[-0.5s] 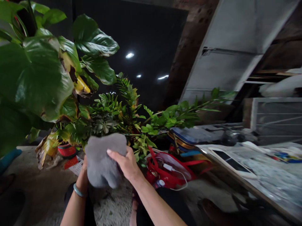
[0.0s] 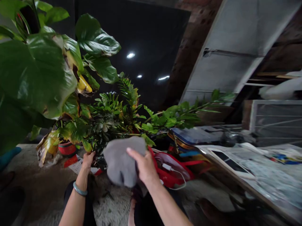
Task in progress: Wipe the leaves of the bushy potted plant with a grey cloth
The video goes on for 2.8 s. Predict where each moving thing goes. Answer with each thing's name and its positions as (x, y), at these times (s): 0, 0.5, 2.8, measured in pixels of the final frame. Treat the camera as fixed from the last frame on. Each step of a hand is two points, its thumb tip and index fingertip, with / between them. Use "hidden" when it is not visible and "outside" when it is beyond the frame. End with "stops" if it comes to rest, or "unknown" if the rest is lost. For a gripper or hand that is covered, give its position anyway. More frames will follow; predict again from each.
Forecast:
grey cloth: (123, 161) (118, 175) (131, 156)
left hand: (97, 152)/(95, 154) (96, 149)/(95, 154) (102, 158)/(99, 162)
right hand: (127, 150)/(128, 148) (123, 158)/(124, 157) (137, 144)/(135, 142)

